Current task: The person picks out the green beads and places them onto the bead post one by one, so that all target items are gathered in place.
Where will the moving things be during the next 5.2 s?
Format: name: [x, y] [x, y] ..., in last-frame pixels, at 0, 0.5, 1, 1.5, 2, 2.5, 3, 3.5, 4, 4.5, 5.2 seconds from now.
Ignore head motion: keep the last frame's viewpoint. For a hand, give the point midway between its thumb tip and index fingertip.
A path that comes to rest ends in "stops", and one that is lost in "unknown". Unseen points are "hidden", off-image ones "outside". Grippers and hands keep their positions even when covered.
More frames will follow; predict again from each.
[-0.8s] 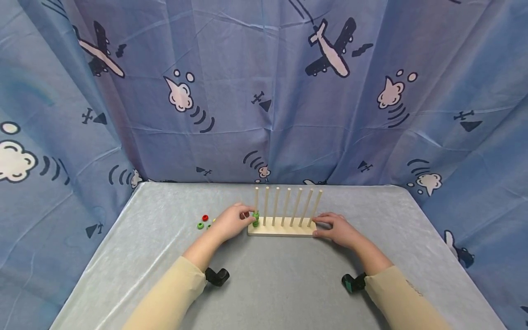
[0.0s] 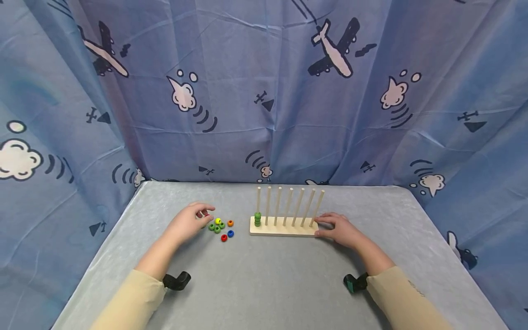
green bead: [202, 224] [202, 224] [202, 224] [202, 225] [200, 222] [202, 219] [214, 209] [230, 198] [247, 187] [257, 186] [259, 186]
left hand: [223, 212] [213, 222] [214, 224] [214, 225] [212, 224] [213, 219] [225, 210] [243, 200] [259, 188] [269, 188] [270, 188]

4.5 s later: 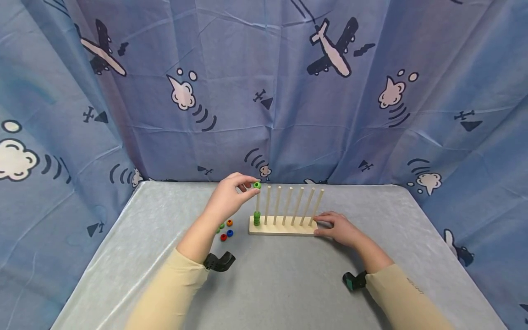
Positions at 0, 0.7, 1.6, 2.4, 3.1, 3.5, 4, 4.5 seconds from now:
green bead: [257, 185] [258, 185] [258, 194] [258, 208] stops
left hand: [269, 187] [270, 188] [270, 193] [269, 208] [267, 210] [258, 209] [237, 213] [221, 221]

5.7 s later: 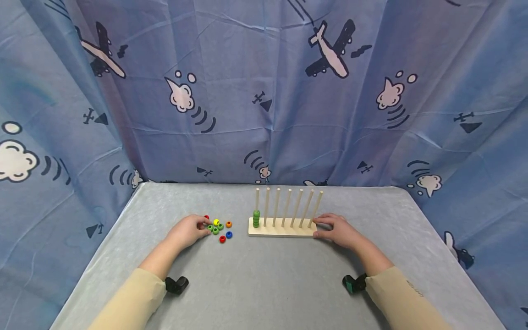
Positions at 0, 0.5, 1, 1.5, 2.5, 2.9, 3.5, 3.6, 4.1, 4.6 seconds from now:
green bead: [210, 227] [207, 223] [216, 212] [227, 201] [253, 188] [257, 188] [257, 188] [257, 188] [256, 195] [256, 206]
left hand: [221, 228] [219, 223] [227, 214] [238, 202] [264, 189] [267, 189] [267, 189] [267, 189] [266, 196] [266, 206]

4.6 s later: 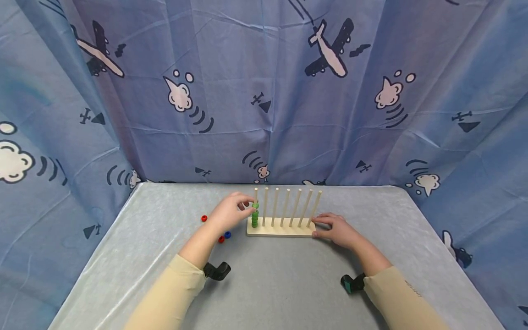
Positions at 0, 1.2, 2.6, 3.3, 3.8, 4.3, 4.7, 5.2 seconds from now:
green bead: [215, 232] [215, 232] [215, 232] [213, 230] [208, 222] [219, 210] [233, 196] [252, 184]
left hand: [266, 206] [238, 210] [225, 230] [224, 231] [220, 222] [230, 210] [245, 197] [263, 187]

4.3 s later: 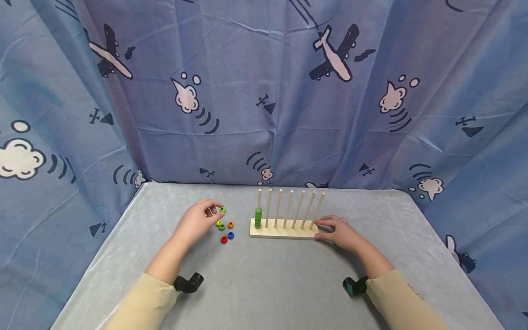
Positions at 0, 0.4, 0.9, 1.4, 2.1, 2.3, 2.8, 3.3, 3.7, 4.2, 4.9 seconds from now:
green bead: [223, 210] [238, 196] [257, 185] [259, 187] [260, 193] [260, 197] [259, 203] stops
left hand: [234, 211] [249, 198] [267, 188] [269, 189] [271, 195] [270, 196] [268, 203] [268, 207] [263, 204] [246, 211] [232, 223]

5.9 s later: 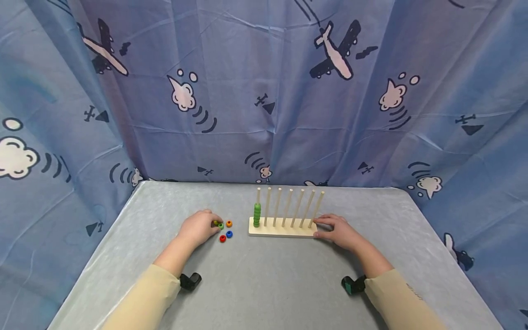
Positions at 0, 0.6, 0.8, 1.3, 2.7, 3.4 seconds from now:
green bead: [220, 225] [219, 218] [221, 214] [229, 201] [254, 188] [257, 188]
left hand: [231, 227] [230, 219] [232, 214] [240, 203] [265, 190] [268, 189]

